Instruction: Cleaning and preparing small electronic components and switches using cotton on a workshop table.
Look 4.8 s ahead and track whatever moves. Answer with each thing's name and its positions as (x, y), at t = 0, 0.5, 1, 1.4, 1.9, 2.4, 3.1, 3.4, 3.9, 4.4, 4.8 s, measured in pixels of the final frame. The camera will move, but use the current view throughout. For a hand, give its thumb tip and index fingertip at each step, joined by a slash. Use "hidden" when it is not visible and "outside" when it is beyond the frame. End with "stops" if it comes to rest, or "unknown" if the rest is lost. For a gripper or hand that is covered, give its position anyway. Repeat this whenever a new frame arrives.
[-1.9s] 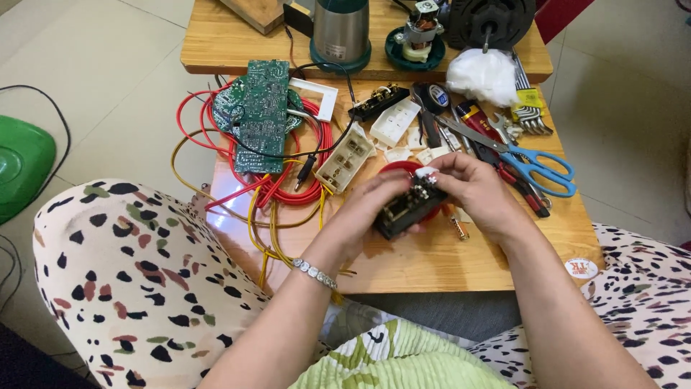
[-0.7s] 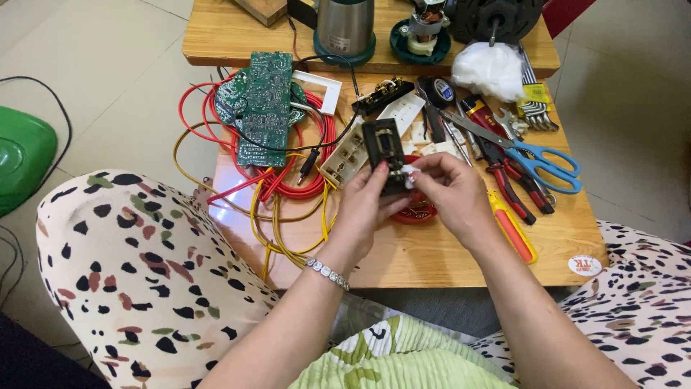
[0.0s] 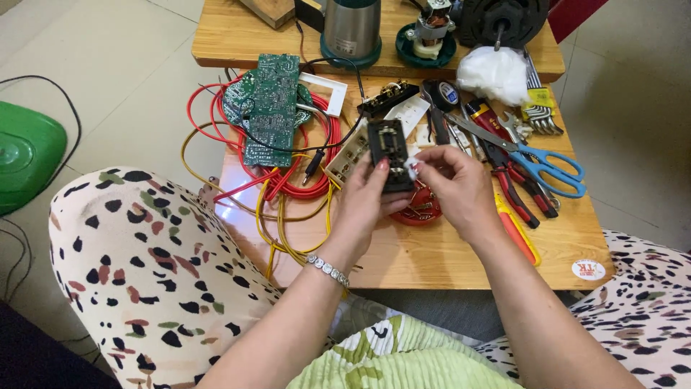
black socket housing with brass contacts: (390, 156) (391, 150) (397, 155) (393, 158) (390, 163) (404, 175) (401, 175) (400, 174) (411, 181) (404, 180) (404, 181)
small white cotton wad: (412, 166) (411, 171) (413, 168) (408, 179) (407, 183) (421, 175) (418, 174) (416, 177) (426, 166) (418, 173) (418, 175)
left hand: (379, 159)/(372, 151) (381, 158)/(368, 142) (377, 156)/(375, 145) (373, 160)/(372, 150) (371, 163)/(372, 155) (385, 173)/(388, 169) (383, 173)/(382, 162) (381, 171)/(382, 166) (392, 176)/(392, 169) (384, 178)/(385, 172) (384, 178)/(383, 171)
right hand: (419, 171)/(416, 160) (414, 176)/(414, 167) (417, 172)/(416, 164) (411, 183)/(410, 176) (413, 188)/(412, 181) (429, 178)/(424, 171) (421, 179)/(421, 172) (421, 184)/(419, 175) (433, 174)/(431, 166) (422, 179)/(423, 173) (423, 182)/(423, 175)

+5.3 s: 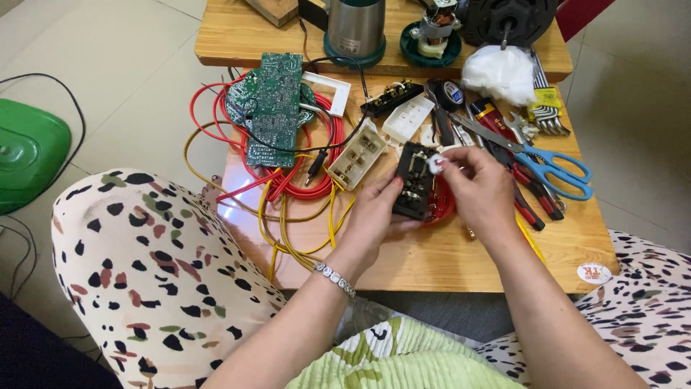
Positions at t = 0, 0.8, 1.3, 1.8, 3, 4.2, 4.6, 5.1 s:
black socket housing with brass contacts: (416, 180) (414, 169) (414, 166) (414, 165) (419, 175) (419, 170) stops
small white cotton wad: (436, 163) (433, 152) (435, 150) (435, 150) (458, 143) (471, 139) (433, 148) (429, 154)
left hand: (396, 179)/(397, 169) (401, 168)/(395, 152) (404, 168)/(397, 148) (403, 168)/(396, 148) (403, 172)/(399, 155) (399, 167)/(401, 152) (393, 159)/(403, 156) (399, 168)/(399, 159)
right hand: (445, 170)/(442, 160) (440, 157)/(440, 147) (437, 154)/(441, 150) (440, 155)/(443, 152) (460, 150)/(467, 145) (473, 144)/(478, 140) (439, 154)/(441, 143) (437, 160)/(437, 152)

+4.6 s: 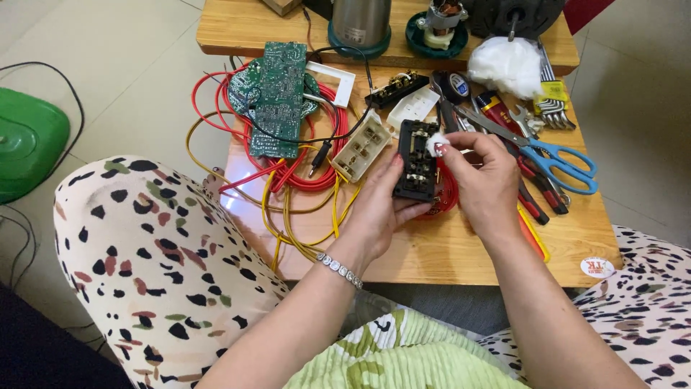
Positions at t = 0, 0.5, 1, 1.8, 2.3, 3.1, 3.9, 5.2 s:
small white cotton wad: (436, 144) (432, 150) (425, 157) (432, 147) (432, 144) (428, 155) (433, 146) (425, 165)
left hand: (396, 154)/(405, 152) (401, 164)/(401, 155) (392, 163)/(395, 151) (401, 166)/(402, 153) (402, 163)/(401, 148) (399, 169)/(400, 156) (394, 161)/(398, 150) (395, 172)/(400, 159)
right hand: (442, 150)/(444, 139) (439, 156)/(439, 148) (434, 162)/(431, 153) (433, 156)/(440, 149) (431, 152)/(441, 148) (430, 160)/(435, 159) (433, 149)/(441, 145) (428, 170)/(432, 169)

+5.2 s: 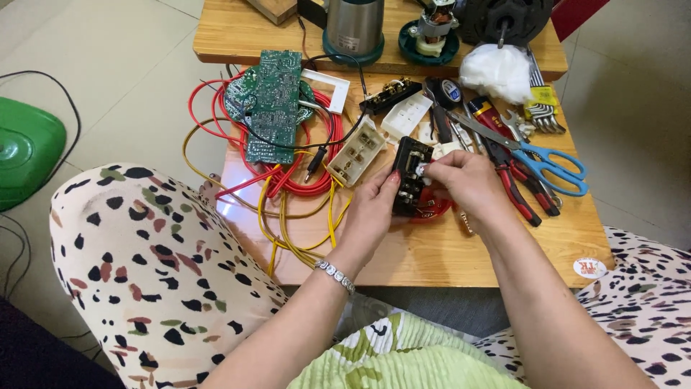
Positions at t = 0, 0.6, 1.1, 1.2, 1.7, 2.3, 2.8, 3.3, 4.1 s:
black socket housing with brass contacts: (411, 175) (413, 173) (409, 174) (409, 174) (408, 169) (391, 148) (381, 141) (373, 142) (380, 144)
small white cotton wad: (422, 169) (425, 163) (419, 166) (420, 166) (420, 160) (425, 162) (430, 157) (412, 159) (418, 155)
left hand: (392, 175)/(397, 163) (399, 174)/(401, 162) (397, 173)/(400, 161) (398, 171)/(399, 160) (401, 171)/(399, 155) (388, 160)/(377, 147) (383, 155)/(368, 140) (378, 153)/(372, 147) (384, 161)/(381, 155)
right hand: (425, 173)/(429, 173) (427, 164)/(433, 166) (423, 170)/(427, 171) (423, 170)/(428, 172) (418, 164)/(428, 169) (426, 156)/(432, 157) (435, 154)/(440, 155) (413, 164)/(419, 165) (419, 161)/(425, 161)

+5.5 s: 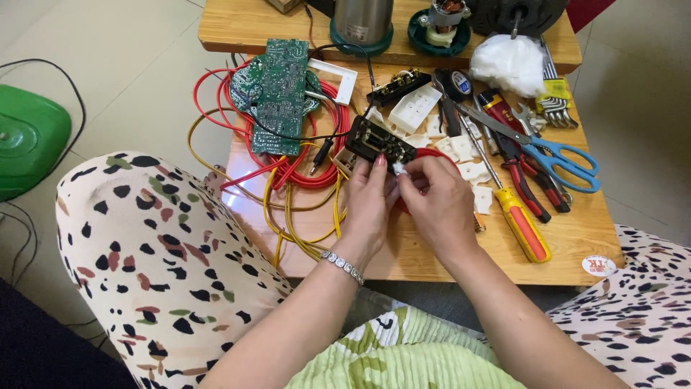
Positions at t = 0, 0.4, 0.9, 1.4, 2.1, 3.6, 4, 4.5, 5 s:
small white cotton wad: (399, 169) (401, 168) (397, 170) (397, 168) (393, 166) (394, 165) (390, 162) (389, 161) (427, 161)
left hand: (382, 157)/(384, 152) (377, 153)/(383, 153) (374, 152)/(380, 159) (375, 144)/(380, 159) (381, 155)/(387, 163) (375, 152)/(385, 159) (377, 158)/(391, 155) (376, 157)/(387, 154) (372, 150)/(384, 154)
right hand: (400, 181)/(405, 172) (405, 177)/(408, 169) (403, 178)/(404, 167) (406, 179)/(401, 166) (396, 172)/(394, 162) (402, 172)/(400, 165) (395, 167)/(392, 160) (395, 166)/(392, 158) (432, 166)/(432, 161)

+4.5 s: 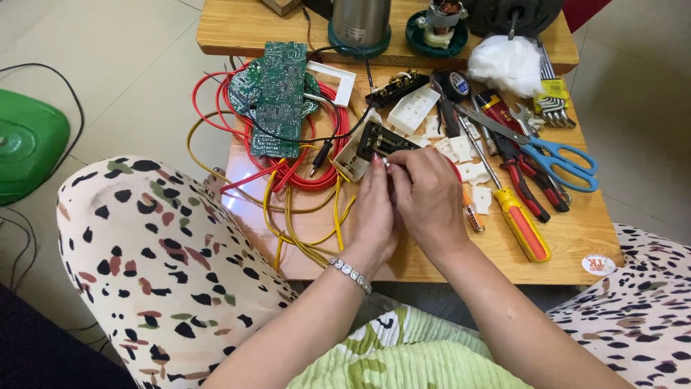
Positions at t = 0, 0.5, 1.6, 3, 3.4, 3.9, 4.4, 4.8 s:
black socket housing with brass contacts: (388, 145) (386, 147) (407, 156) (407, 145) (407, 147) (411, 149) (408, 151) (406, 152)
small white cotton wad: (387, 163) (425, 162) (423, 163) (409, 166) (409, 166) (413, 167) (411, 169) (407, 173)
left hand: (373, 159)/(385, 155) (370, 152)/(381, 156) (390, 163)/(391, 150) (391, 155)/(391, 143) (393, 157)/(392, 138) (395, 167)/(393, 148) (395, 164)/(391, 144) (393, 163)/(389, 143)
right hand: (393, 168)/(389, 160) (429, 167)/(430, 162) (433, 168)/(430, 162) (411, 168)/(419, 168) (411, 169)/(419, 168) (418, 168)/(425, 168) (415, 170)/(422, 169) (409, 172)/(423, 167)

